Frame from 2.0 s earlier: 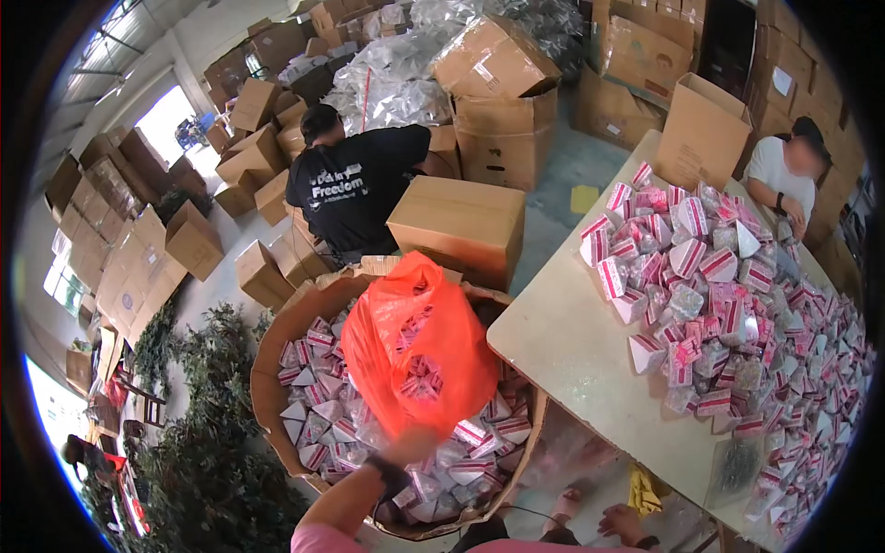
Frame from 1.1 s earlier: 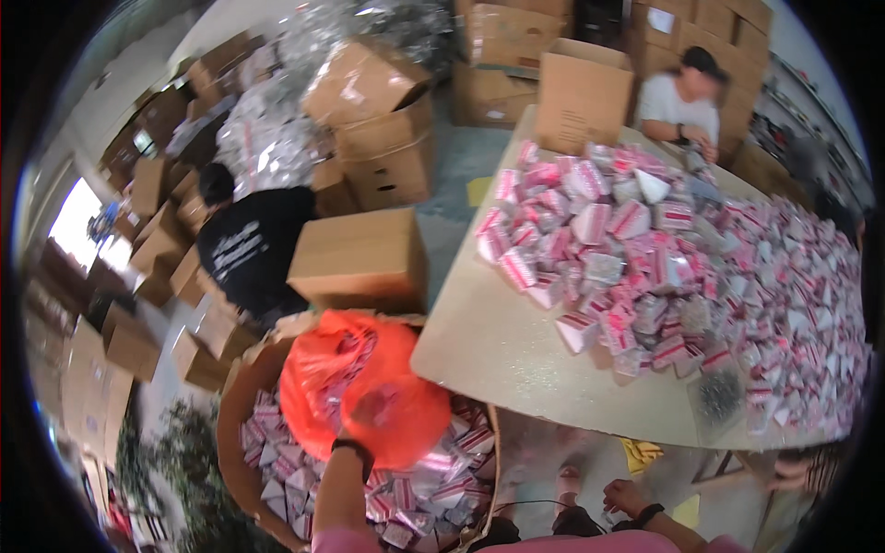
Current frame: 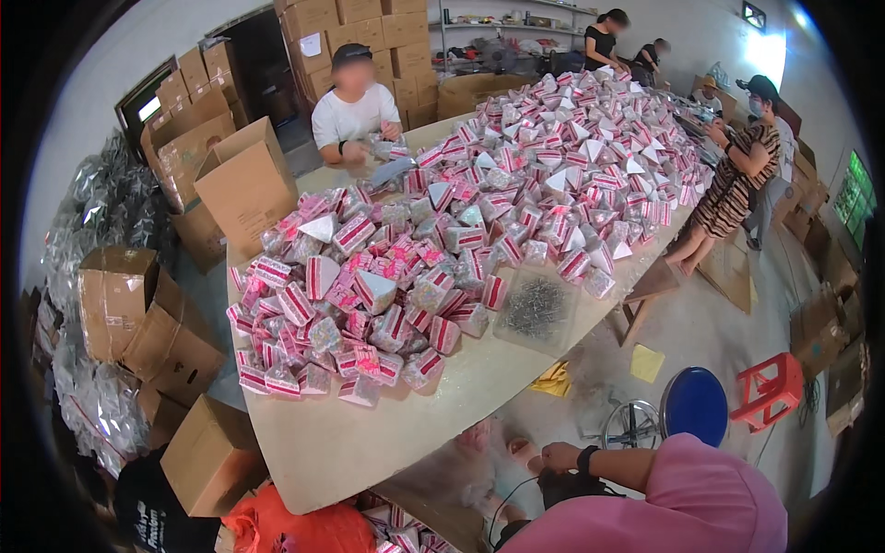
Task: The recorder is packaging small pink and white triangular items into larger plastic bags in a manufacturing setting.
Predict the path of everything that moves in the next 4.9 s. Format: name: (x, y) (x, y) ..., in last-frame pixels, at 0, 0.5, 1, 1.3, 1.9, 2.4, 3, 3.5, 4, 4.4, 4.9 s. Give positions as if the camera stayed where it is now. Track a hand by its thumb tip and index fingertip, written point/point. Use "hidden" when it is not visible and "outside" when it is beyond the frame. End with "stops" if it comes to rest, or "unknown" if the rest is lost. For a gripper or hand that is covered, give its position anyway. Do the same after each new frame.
bunch of pink tags: hidden hidden hidden (445, 320) (543, 275) (522, 318) (532, 318) (509, 338) (508, 357) (501, 387) (512, 370)
clear tray of metal pins: (535, 308) (535, 308) (535, 308) (535, 308) (535, 308) (535, 308) (535, 308) (535, 308) (538, 323) (530, 353) (541, 337)
pink and white triangular packet: hidden hidden (598, 287) (598, 287) (598, 287) (598, 287) (598, 287) (599, 286) (580, 286) (541, 290) (546, 286)
left hand: (233, 460)/(209, 444) (213, 437)/(189, 422) (328, 373)/(275, 355) (479, 324)/(397, 305) (546, 294)/(523, 262) (519, 329)/(500, 304) (532, 330)/(508, 308) (517, 357)/(494, 350) (502, 370)/(483, 361) (501, 400)/(482, 393) (514, 379)/(497, 369)
right hand: (542, 463)/(548, 467) (563, 414)/(563, 418) (605, 324)/(601, 327) (614, 310)/(608, 309) (598, 334)/(594, 340) (600, 331)/(595, 336) (601, 322)/(597, 328) (606, 282)/(607, 280) (583, 283)/(581, 285) (544, 293)/(540, 293) (576, 256)/(583, 232)

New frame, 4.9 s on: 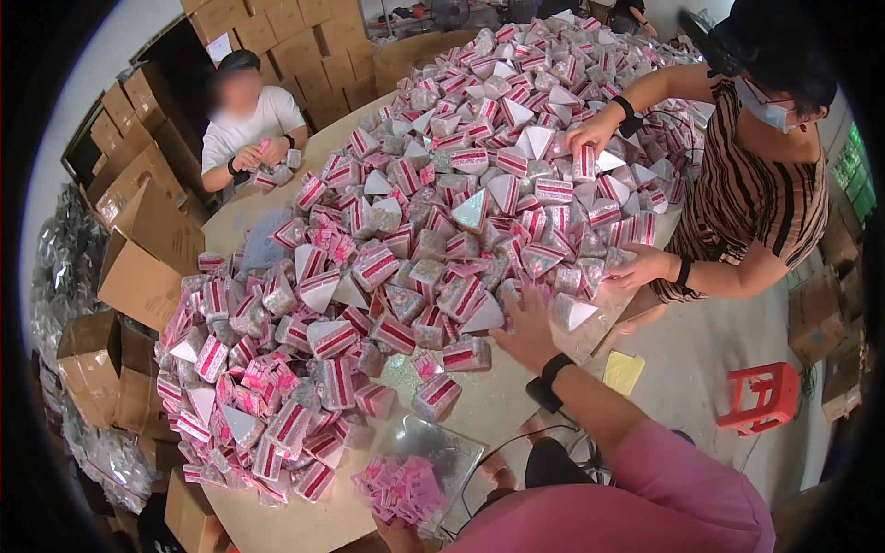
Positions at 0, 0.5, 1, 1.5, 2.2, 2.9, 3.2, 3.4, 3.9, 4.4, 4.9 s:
pink and white triangular packet: hidden hidden hidden (560, 250) (560, 250) (551, 252) (535, 264) (514, 269) (528, 293) stops
pink and white triangular packet: hidden hidden hidden hidden hidden hidden hidden hidden hidden (560, 237) (535, 259)
small pink tag: hidden hidden hidden hidden hidden (559, 231) (559, 231) (559, 231) (562, 230) (571, 264) hidden
right hand: (495, 331)/(508, 293) (467, 348)/(474, 309) (482, 342)/(492, 299) (544, 311)/(532, 280) (566, 285)/(565, 258) (546, 275)/(555, 241) (536, 277)/(541, 253) (513, 290)/(523, 261) (556, 260)/(557, 241) (572, 295)/(567, 271) (532, 270)/(542, 247)

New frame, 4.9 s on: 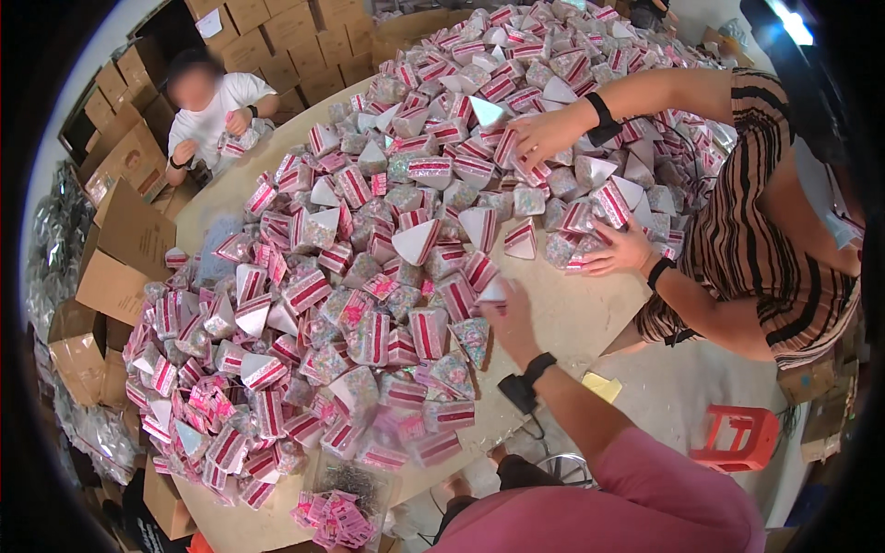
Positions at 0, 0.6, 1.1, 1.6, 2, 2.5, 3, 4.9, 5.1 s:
bunch of pink tags: (333, 518) (337, 517) (347, 515) (351, 522) (323, 537) (509, 416) (521, 363) stops
clear tray of metal pins: (348, 489) (348, 488) (365, 480) (364, 493) (354, 508) (549, 394) (547, 345) (555, 343) (558, 340)
pink and white triangular packet: (494, 292) (469, 274) hidden hidden hidden hidden hidden hidden hidden
left hand: (346, 488)/(346, 477) (341, 495)/(341, 485) (342, 530)/(336, 520) (346, 539)/(340, 531) (322, 551)/(303, 528) (489, 458)/(469, 411) (507, 407)/(494, 382) (527, 397)/(488, 386) (525, 398)/(486, 388)
right hand: (487, 307)/(503, 280) (462, 285)/(473, 254) (448, 465)/(442, 459) (391, 493)/(397, 483) (402, 513)/(394, 493) (600, 402)/(589, 392) (592, 341)/(588, 346) (482, 287)/(475, 282) (490, 259)/(484, 253)

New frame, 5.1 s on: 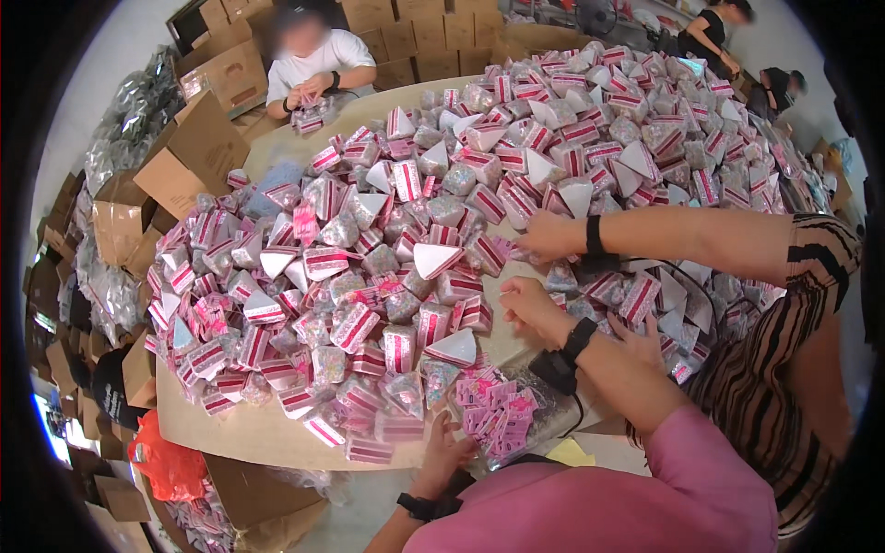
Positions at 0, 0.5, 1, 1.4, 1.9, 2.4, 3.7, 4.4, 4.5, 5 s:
clear tray of metal pins: (532, 404) (528, 396) (529, 395) (519, 393) (524, 402) (529, 386) (526, 390) (524, 390) (522, 387) (515, 389)
pink and white triangular packet: hidden hidden hidden hidden (455, 223) (442, 266) hidden hidden hidden hidden
right hand: (500, 300)/(500, 292) (482, 265)/(491, 233) (494, 248)/(507, 240) (468, 270)/(486, 242) (439, 231)/(453, 219) (505, 229)/(500, 232) (409, 212)/(411, 208) (482, 223)/(488, 208) (478, 220)/(487, 205) (434, 196)/(430, 198)

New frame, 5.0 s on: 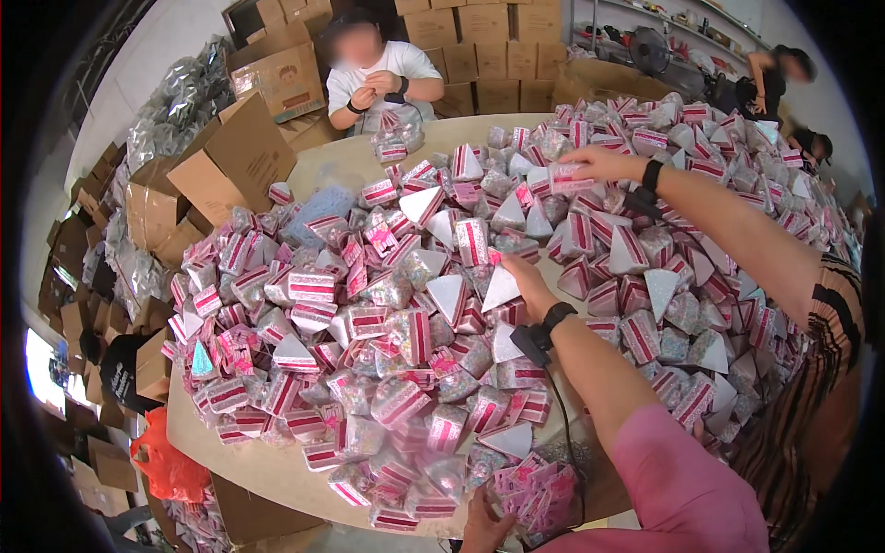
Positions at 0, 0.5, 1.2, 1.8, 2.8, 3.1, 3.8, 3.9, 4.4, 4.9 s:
clear tray of metal pins: (557, 473) (565, 472) (558, 473) (561, 471) (564, 475) (568, 467) (569, 470) (571, 469) (565, 468) (576, 476)
left hand: (513, 515)/(482, 485) (518, 514)/(487, 483) (518, 514)/(485, 484) (519, 513)/(486, 486) (512, 507)/(486, 482) (514, 510)/(494, 483) (514, 503)/(498, 478) (514, 503)/(499, 477) (504, 502)/(491, 473) (509, 506)/(505, 472)
right hand: (505, 258)/(499, 256) (545, 261)/(557, 240) (544, 265)/(553, 240) (537, 258)/(550, 233) (562, 261)/(562, 263) (618, 269)/(610, 263) (631, 466)/(641, 454) (621, 462)/(633, 451) (613, 478)/(611, 473) (618, 485)/(617, 479)

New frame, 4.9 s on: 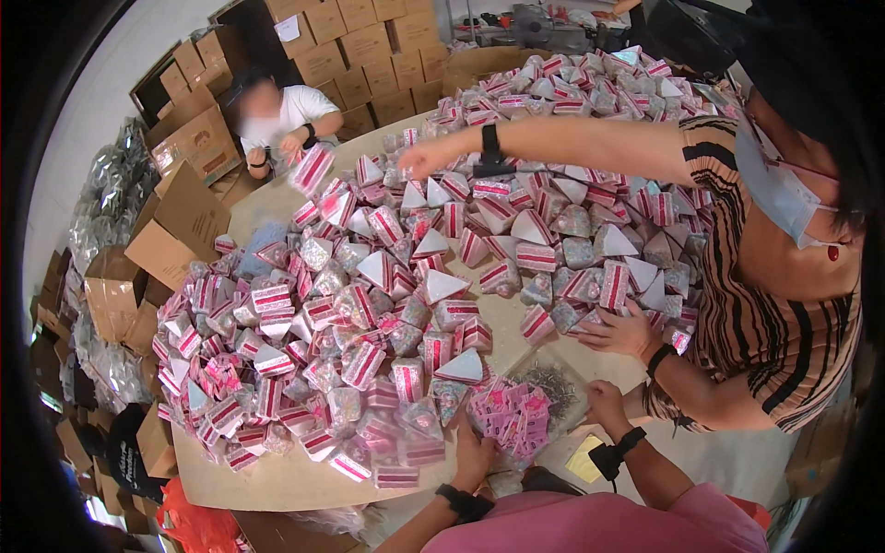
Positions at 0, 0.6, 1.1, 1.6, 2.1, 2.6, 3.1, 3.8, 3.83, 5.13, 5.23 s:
pink and white triangular packet: (536, 325) (536, 325) (536, 325) (499, 342) (501, 324) (508, 290) (544, 201) hidden hidden hidden hidden
right hand: (589, 392)/(586, 389) (594, 383)/(594, 379) (556, 373)/(562, 370) (494, 353)/(503, 334) (498, 326)/(502, 307) (507, 290)/(505, 280) (543, 200)/(544, 202) (493, 278)/(482, 264) (493, 278)/(483, 264) (483, 269)/(477, 266) (482, 269)/(478, 267)

